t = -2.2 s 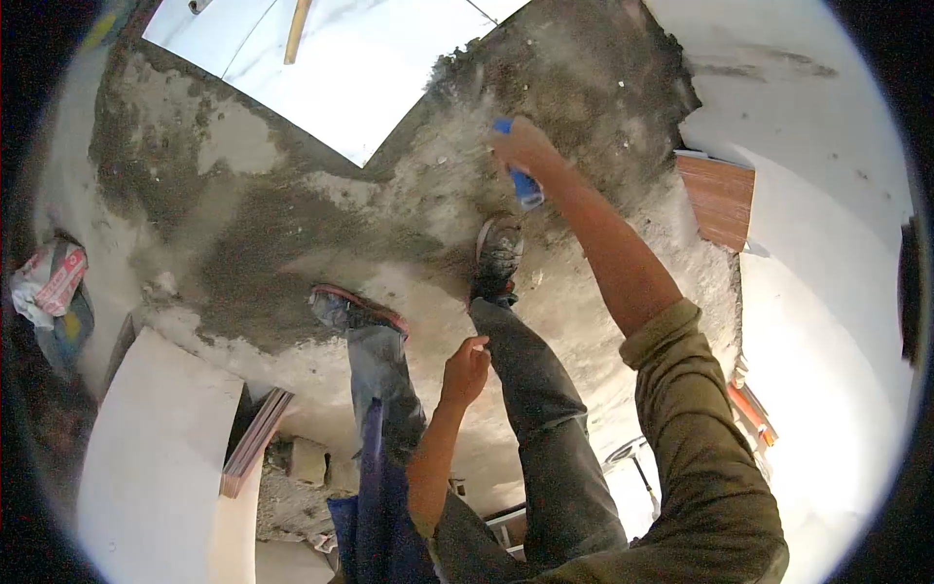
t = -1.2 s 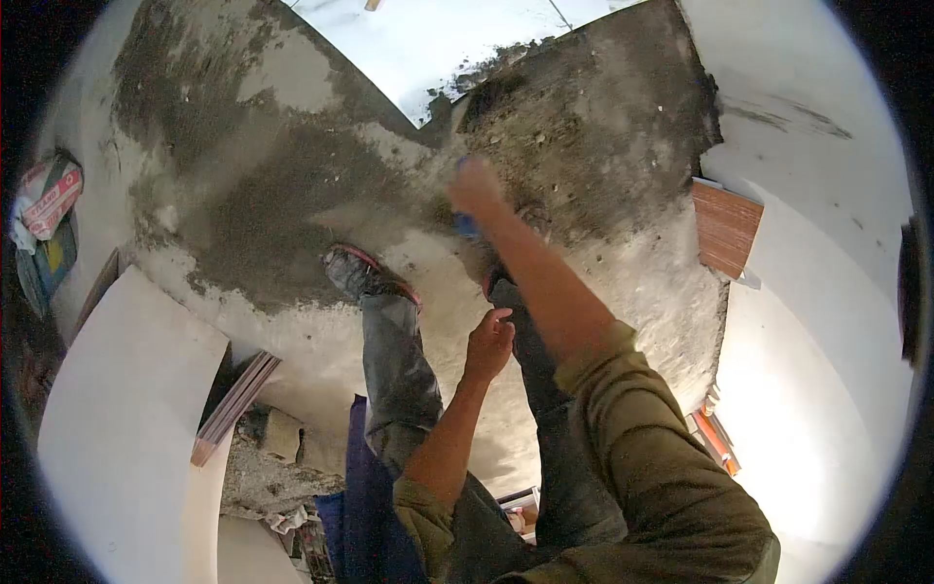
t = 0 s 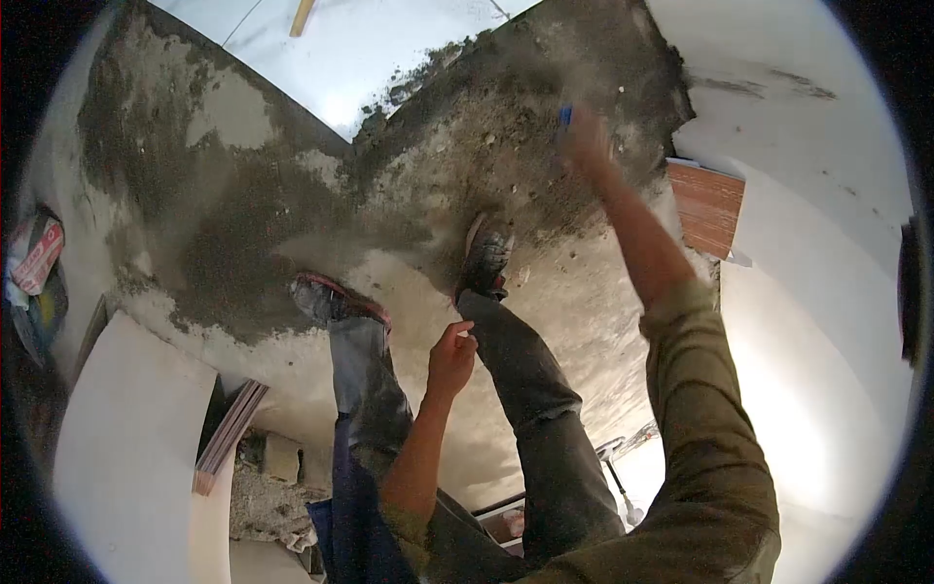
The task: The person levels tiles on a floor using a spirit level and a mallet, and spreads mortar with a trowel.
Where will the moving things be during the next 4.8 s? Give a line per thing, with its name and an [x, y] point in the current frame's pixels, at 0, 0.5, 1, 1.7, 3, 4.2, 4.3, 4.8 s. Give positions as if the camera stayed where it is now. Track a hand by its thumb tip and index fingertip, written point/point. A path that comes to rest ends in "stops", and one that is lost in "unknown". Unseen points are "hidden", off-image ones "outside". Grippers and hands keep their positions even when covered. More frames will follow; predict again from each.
blue-handled trowel: [565, 114] [441, 145] [580, 98] [524, 63] [592, 92] [498, 184] [482, 236] [557, 85]
left hand: [473, 340]/[468, 325] [479, 333]/[473, 319] [476, 334]/[472, 320] [467, 332]/[465, 320] [462, 331]/[458, 315] [462, 348]/[461, 334] [458, 358]/[457, 343] [466, 387]/[463, 373]
right hand: [564, 130]/[575, 117] [463, 151]/[464, 135] [562, 110]/[576, 104] [512, 83]/[527, 77] [577, 106]/[591, 99] [495, 197]/[497, 180] [488, 231]/[488, 212] [547, 102]/[552, 100]

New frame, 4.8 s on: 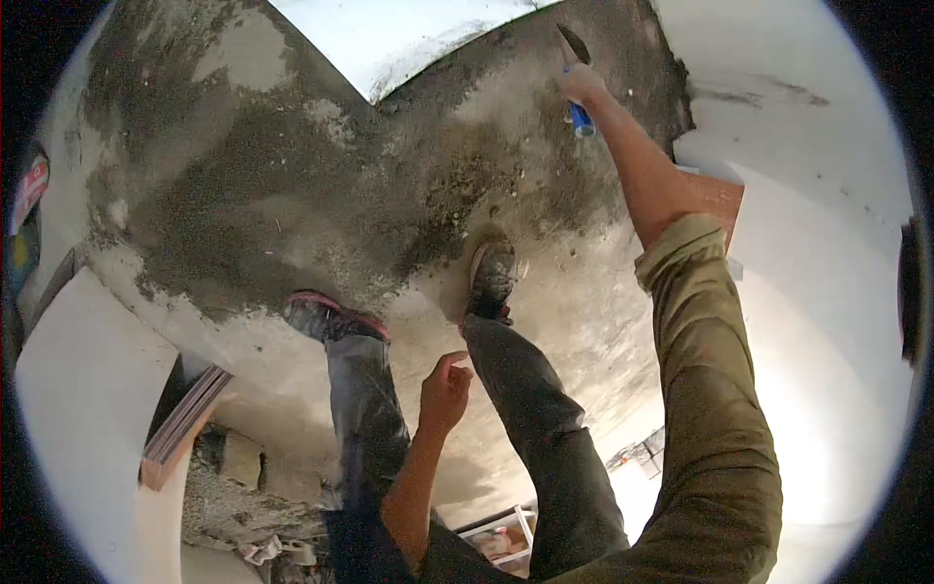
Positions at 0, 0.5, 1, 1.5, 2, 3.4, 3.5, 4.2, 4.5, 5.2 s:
blue-handled trowel: [576, 73] [509, 87] [510, 168] [515, 142] [510, 127] [491, 183] [463, 192] [386, 281] [315, 299] [225, 309]
left hand: [467, 374]/[464, 358] [456, 362]/[451, 346] [468, 356]/[464, 343] [482, 355]/[477, 341] [469, 362]/[465, 350] [450, 390]/[449, 374] [446, 393]/[446, 377] [433, 438]/[434, 417] [391, 495]/[392, 475] [410, 426]/[407, 404]
right hand: [566, 88]/[570, 87] [484, 86]/[489, 79] [502, 178]/[514, 165] [515, 155]/[517, 134] [501, 155]/[512, 141] [465, 198]/[483, 199] [443, 214]/[460, 206] [373, 290]/[386, 288] [304, 299]/[324, 293] [206, 308]/[223, 305]

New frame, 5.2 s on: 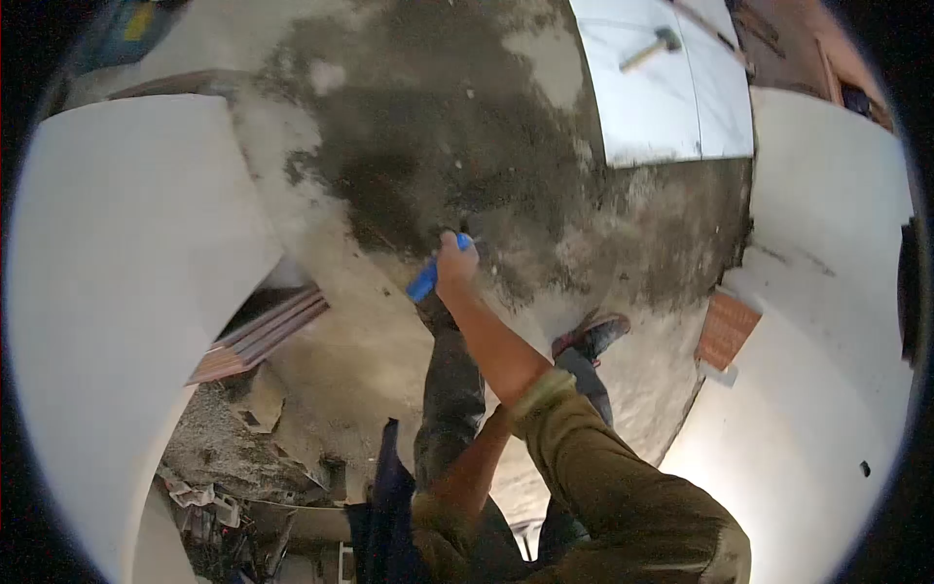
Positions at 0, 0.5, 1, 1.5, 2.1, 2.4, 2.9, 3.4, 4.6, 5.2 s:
blue-handled trowel: [461, 242] [739, 229] [799, 220] hidden hidden hidden hidden hidden [232, 1] [159, 28]
left hand: [545, 402]/[538, 386] [396, 446]/[331, 389] outside unknown
right hand: [446, 230]/[451, 237] [720, 278]/[730, 264] [803, 261]/[801, 271] unknown

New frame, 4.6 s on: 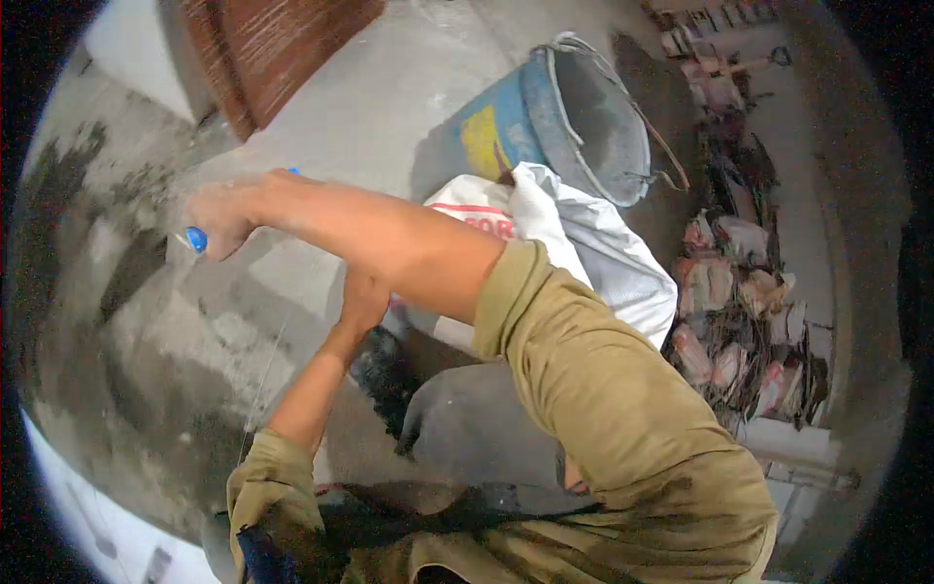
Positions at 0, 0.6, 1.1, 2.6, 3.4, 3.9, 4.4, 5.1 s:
blue-handled trowel: [182, 241] [382, 140] [532, 131] hidden [81, 366] [103, 380] [133, 415] [105, 449]
white cement sack with red print: [562, 255] [570, 273] [441, 365] hidden hidden hidden hidden hidden
thin white guide string: hidden hidden [252, 413] [247, 473] stops
left hand: [394, 273]/[393, 249] [507, 300]/[494, 269] [243, 377]/[248, 348] outside stops
right hand: [215, 247]/[206, 236] [390, 169]/[391, 149] [543, 145]/[552, 134] unknown

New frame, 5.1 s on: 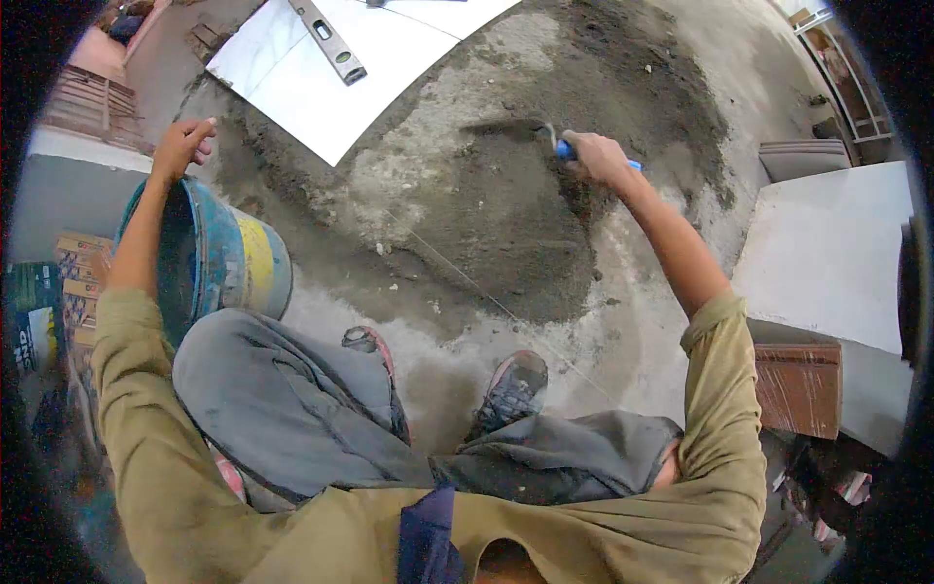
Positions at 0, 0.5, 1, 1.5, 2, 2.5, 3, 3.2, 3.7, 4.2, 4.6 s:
blue-handled trowel: [553, 143] [608, 239] [502, 194] [623, 252] [590, 315] [587, 291] [603, 231] [611, 214] [478, 224] [448, 161] [381, 203]
right hand: [575, 162]/[573, 146] [634, 257]/[626, 242] [537, 205]/[523, 194] [633, 281]/[637, 266] [611, 322]/[617, 311] [605, 306]/[605, 291] [609, 255]/[621, 248] [614, 225]/[625, 227] [484, 236]/[499, 227] [454, 178]/[464, 160] [379, 200]/[391, 203]

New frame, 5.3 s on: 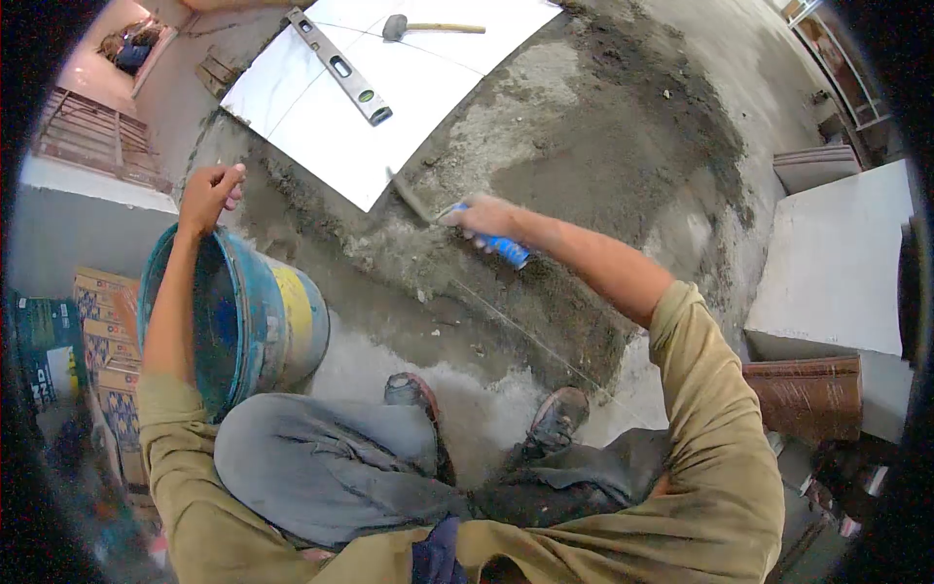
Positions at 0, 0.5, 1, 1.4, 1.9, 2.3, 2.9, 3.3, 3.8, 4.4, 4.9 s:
blue-handled trowel: [445, 216] [453, 195] [511, 151] [596, 151] [509, 214] [587, 165] [506, 184] [444, 234] [417, 229] [411, 221] [454, 179]
right hand: [450, 221]/[453, 224] [462, 198]/[464, 203] [510, 155]/[512, 169] [583, 154]/[574, 152] [519, 222]/[508, 222] [586, 171]/[590, 181] [500, 194]/[511, 200] [443, 243]/[467, 235] [428, 235]/[437, 214] [435, 231]/[441, 218] [474, 189]/[482, 177]

